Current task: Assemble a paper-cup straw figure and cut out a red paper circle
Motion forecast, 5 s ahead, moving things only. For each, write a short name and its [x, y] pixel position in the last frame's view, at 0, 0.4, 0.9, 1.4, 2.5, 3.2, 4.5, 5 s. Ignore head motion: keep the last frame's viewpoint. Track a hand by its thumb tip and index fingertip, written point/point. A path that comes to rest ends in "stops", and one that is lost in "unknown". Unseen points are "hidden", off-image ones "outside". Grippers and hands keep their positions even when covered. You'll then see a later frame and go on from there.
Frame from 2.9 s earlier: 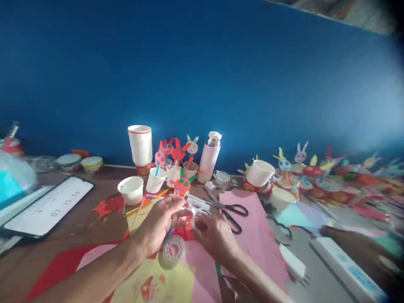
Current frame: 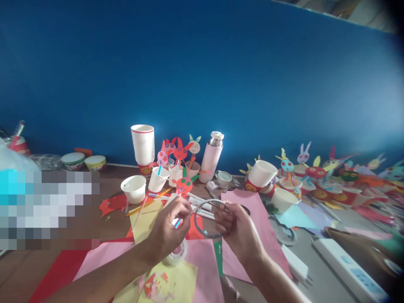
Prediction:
thin white tape ring: [209, 218] [209, 219] [210, 220] [212, 221] [208, 221] [211, 220] [209, 219] [209, 228]
left hand: [190, 215]/[190, 221] [190, 218]/[192, 224] [189, 222]/[196, 225] [189, 223]/[198, 225] [192, 215]/[190, 218] [194, 218]/[200, 216] [200, 223]/[199, 230] [206, 226]/[213, 245]
right hand: [225, 204]/[231, 215] [222, 205]/[229, 215] [223, 206]/[228, 215] [223, 205]/[229, 216] [220, 206]/[227, 220] [222, 205]/[229, 217] [219, 216]/[219, 225] [216, 220]/[213, 233]

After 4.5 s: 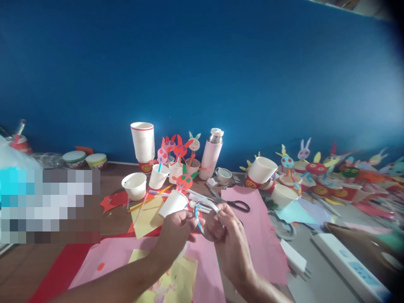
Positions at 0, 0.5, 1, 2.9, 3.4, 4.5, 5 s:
thin white tape ring: [208, 214] [208, 222] [213, 186] [212, 190] stops
black-handled scissors: [227, 204] [227, 204] [227, 204] hidden [222, 203] [224, 194] [229, 198]
left hand: [199, 218]/[199, 225] [205, 221]/[213, 240] [187, 194]/[189, 208] [160, 196]/[154, 207] [171, 264]/[174, 281] unknown
right hand: [218, 211]/[218, 220] [215, 215]/[212, 227] [219, 193]/[215, 193] unknown

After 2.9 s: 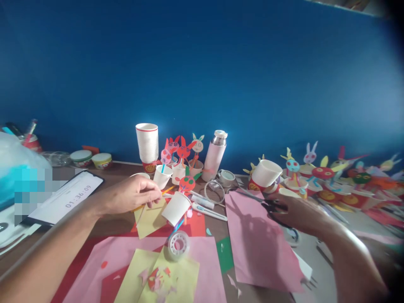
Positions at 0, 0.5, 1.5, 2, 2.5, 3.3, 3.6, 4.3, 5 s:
black-handled scissors: hidden [226, 206] [227, 196] [232, 201] [232, 208] stops
left hand: [163, 196]/[158, 208] [173, 265]/[176, 283] unknown

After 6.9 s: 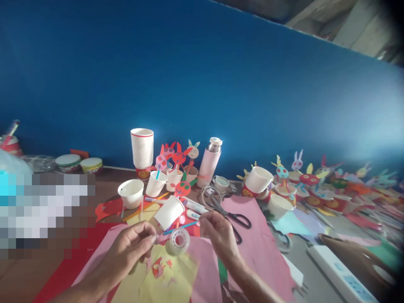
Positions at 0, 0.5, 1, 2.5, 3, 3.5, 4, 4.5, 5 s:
left hand: [159, 235]/[154, 244] [157, 231]/[153, 239] [145, 216]/[147, 214] [148, 223]/[147, 224] [145, 221]/[146, 221] [146, 223]/[146, 223] [147, 224]/[147, 224] [148, 222]/[146, 224] [145, 220]/[143, 220]
right hand: [202, 220]/[198, 227] [228, 219]/[228, 218] [235, 224]/[231, 213] [227, 219]/[219, 206] [238, 227]/[227, 216] [239, 230]/[228, 221] stops

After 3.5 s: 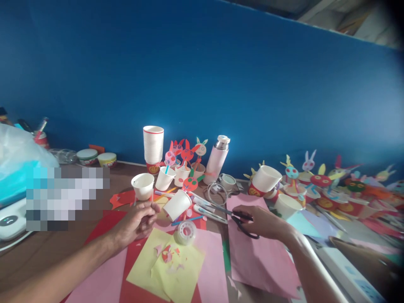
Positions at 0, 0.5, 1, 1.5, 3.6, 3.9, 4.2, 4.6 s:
left hand: [158, 211]/[157, 211] [158, 212]/[157, 213] [159, 210]/[157, 212] [156, 208]/[155, 209] [156, 209]/[155, 210] [155, 207]/[154, 209] [150, 202]/[150, 203] [155, 208]/[156, 209]
right hand: [245, 225]/[234, 216] [242, 224]/[232, 217] [242, 224]/[231, 216] [242, 224]/[233, 218] [252, 220]/[246, 208] [248, 215]/[244, 206] [244, 215]/[237, 207] [194, 243]/[186, 235]

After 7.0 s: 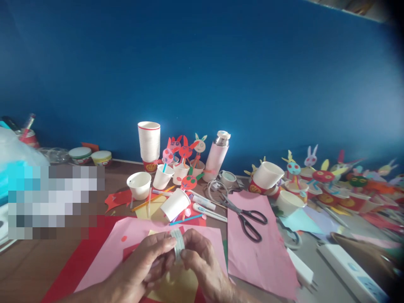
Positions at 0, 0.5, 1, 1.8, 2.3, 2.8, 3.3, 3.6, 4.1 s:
small clear tape roll: [178, 242] [177, 244] [177, 238] [180, 255] [177, 261] stops
left hand: [176, 235]/[172, 253] [179, 236]/[173, 258] [171, 229]/[171, 254] [177, 246]/[179, 243] [168, 256]/[174, 255] [168, 258]/[175, 260] [172, 256]/[175, 261] [165, 260]/[173, 257] [164, 257]/[172, 258]
right hand: [182, 252]/[184, 254] [182, 244]/[186, 257] [177, 258]/[179, 249] [174, 270]/[182, 261] [172, 277]/[179, 268] [172, 275]/[177, 267] [171, 276]/[176, 267] [174, 271]/[180, 267] [173, 271]/[182, 269]

